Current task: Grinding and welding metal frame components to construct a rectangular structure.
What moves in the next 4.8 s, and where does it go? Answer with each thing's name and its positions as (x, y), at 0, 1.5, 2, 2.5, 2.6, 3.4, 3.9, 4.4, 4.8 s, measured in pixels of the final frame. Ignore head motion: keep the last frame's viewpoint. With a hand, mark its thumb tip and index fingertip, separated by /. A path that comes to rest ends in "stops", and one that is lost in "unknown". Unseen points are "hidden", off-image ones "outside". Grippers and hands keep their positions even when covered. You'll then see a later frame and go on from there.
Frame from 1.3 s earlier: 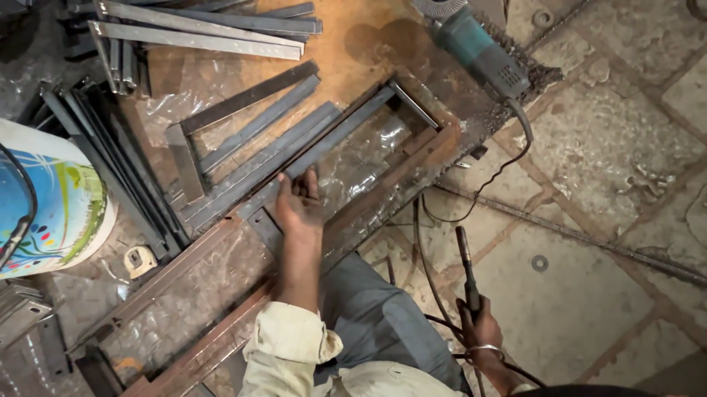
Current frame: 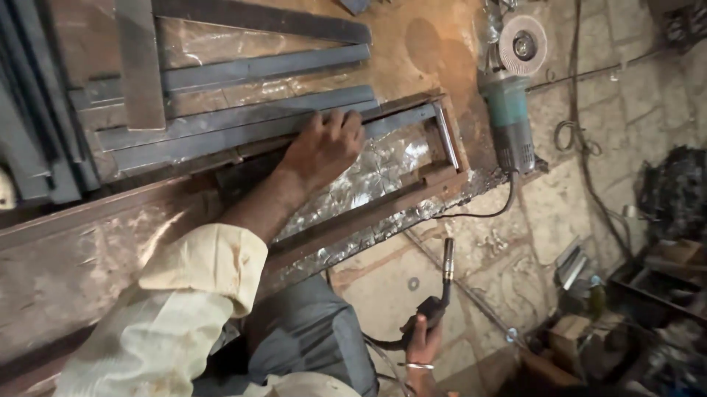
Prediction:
black MIG welding torch: (435, 307) (439, 193) (439, 184) (434, 186) (434, 188) (479, 165) (467, 141) (470, 135) (471, 135)
left hand: (343, 135)/(340, 132) (254, 171)/(251, 152) (249, 184)/(222, 154) (249, 172)/(220, 146) (248, 172)/(220, 149) (253, 171)/(227, 155) (252, 170)/(231, 152) (264, 167)/(240, 149) (264, 169)/(239, 150)
right hand: (422, 314)/(421, 312) (436, 205)/(432, 205) (434, 195)/(433, 193) (429, 194)/(425, 196) (434, 198)/(426, 203) (480, 177)/(478, 195) (468, 150)/(468, 174) (470, 144)/(472, 170) (472, 143)/(474, 169)

